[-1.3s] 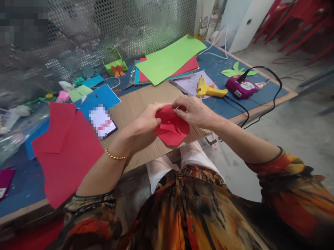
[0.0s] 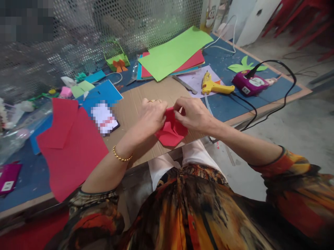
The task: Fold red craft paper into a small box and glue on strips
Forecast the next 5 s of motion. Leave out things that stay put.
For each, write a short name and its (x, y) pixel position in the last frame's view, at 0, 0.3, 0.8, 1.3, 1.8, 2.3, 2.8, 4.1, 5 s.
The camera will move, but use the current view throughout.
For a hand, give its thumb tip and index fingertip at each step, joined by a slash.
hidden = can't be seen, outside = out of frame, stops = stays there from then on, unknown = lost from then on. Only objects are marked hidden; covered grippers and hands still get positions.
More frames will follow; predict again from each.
left hand: (164, 114)/(166, 117) (165, 116)/(166, 118) (169, 113)/(167, 120) (164, 117)/(168, 122) (171, 117)/(174, 114) (159, 139)/(161, 133) (160, 140)/(164, 137) (159, 136)/(162, 141) (159, 141)/(163, 143)
right hand: (179, 111)/(176, 112) (180, 108)/(173, 108) (177, 112)/(172, 113) (189, 121)/(177, 122) (176, 135)/(173, 135) (178, 135)/(174, 137) (179, 133)/(174, 136) (178, 125)/(180, 125) (179, 130)/(179, 134)

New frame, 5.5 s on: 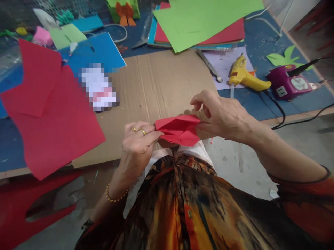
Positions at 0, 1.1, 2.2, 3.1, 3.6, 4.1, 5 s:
left hand: (162, 131)/(167, 135) (158, 143)/(171, 135) (164, 144)/(170, 141) (168, 136)/(166, 143) (167, 137)/(164, 145) (170, 135)/(165, 144) (173, 142)/(173, 140)
right hand: (193, 121)/(192, 111) (188, 124)/(183, 117) (189, 140)/(185, 139) (187, 134)/(188, 135) (188, 133)/(188, 136) (188, 133)/(188, 135) (188, 145)/(184, 143)

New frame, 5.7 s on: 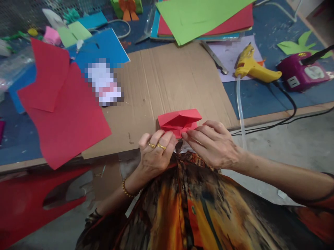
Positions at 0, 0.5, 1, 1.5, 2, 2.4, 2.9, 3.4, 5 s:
folded red paper box: (180, 122) (179, 122) (179, 123) (179, 123) (178, 122) (178, 122) (179, 122) (179, 120) (177, 133)
left hand: (178, 142)/(179, 138) (175, 142)/(179, 139) (173, 142)/(177, 137) (170, 144)/(176, 137) (170, 141)/(177, 134) (171, 140)/(176, 135) (171, 140)/(178, 134) (146, 134)/(148, 115) (182, 142)/(180, 124)
right hand: (191, 142)/(186, 140) (192, 140)/(191, 141) (194, 137)/(193, 138) (194, 137)/(196, 141) (197, 135)/(199, 138) (197, 139)/(199, 143) (195, 136)/(198, 140) (209, 135)/(207, 136) (220, 159)/(212, 154)

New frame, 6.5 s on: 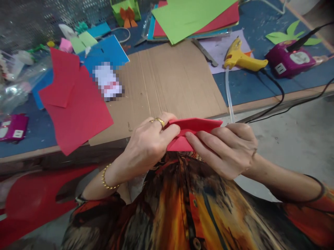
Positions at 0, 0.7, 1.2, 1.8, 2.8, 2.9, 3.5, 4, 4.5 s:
folded red paper box: (190, 133) (168, 127) (169, 127) (171, 129) (169, 134) (168, 135) (173, 130) (176, 131) (177, 139)
left hand: (177, 131)/(178, 136) (162, 132)/(165, 133) (163, 130)/(162, 131) (167, 132)/(161, 136) (164, 135)/(160, 138) (164, 135)/(159, 139) (159, 128)/(164, 129) (163, 130)/(170, 129) (164, 141)/(170, 139)
right hand: (196, 148)/(189, 138) (212, 112)/(201, 114) (197, 125)/(191, 139) (194, 125)/(190, 135) (190, 142)/(189, 143) (188, 140)/(185, 142) (205, 119)/(194, 129) (199, 142)/(188, 139) (202, 140)/(192, 142)

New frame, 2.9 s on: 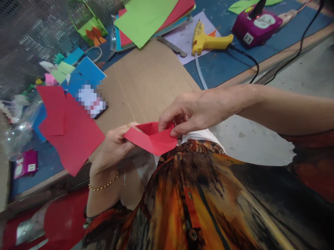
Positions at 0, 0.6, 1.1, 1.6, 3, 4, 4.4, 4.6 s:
folded red paper box: (152, 138) (152, 132) (157, 132) (161, 139) (167, 140) (164, 120) (168, 122) (164, 129)
left hand: (149, 138)/(147, 143) (144, 133)/(147, 133) (147, 134)/(153, 132) (152, 143)/(157, 140) (158, 149)/(161, 141) (158, 131)/(157, 121) (153, 136)/(131, 117) (151, 137)/(146, 126)
right hand: (172, 137)/(170, 140) (168, 116)/(170, 127) (178, 137)/(168, 137) (181, 135)/(174, 139) (192, 143)/(182, 147) (179, 122)/(183, 121) (182, 124)/(181, 128) (179, 124)/(180, 129)

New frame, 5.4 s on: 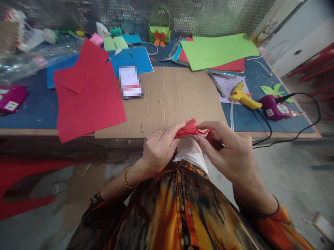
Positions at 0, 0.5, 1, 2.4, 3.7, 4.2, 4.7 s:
folded red paper box: (189, 130) (191, 126) (193, 130) (188, 125) (189, 130) (178, 119) (182, 121)
left hand: (183, 135)/(191, 125) (187, 132)/(194, 118) (187, 135)/(201, 121) (185, 130)/(192, 111) (191, 132)/(189, 125) (160, 113)/(161, 110) (166, 113)/(170, 112)
right hand: (197, 133)/(198, 129) (196, 137)/(182, 137) (196, 141)/(176, 133) (191, 137)/(171, 133) (192, 131)/(192, 135) (205, 132)/(212, 110) (191, 138)/(206, 111)

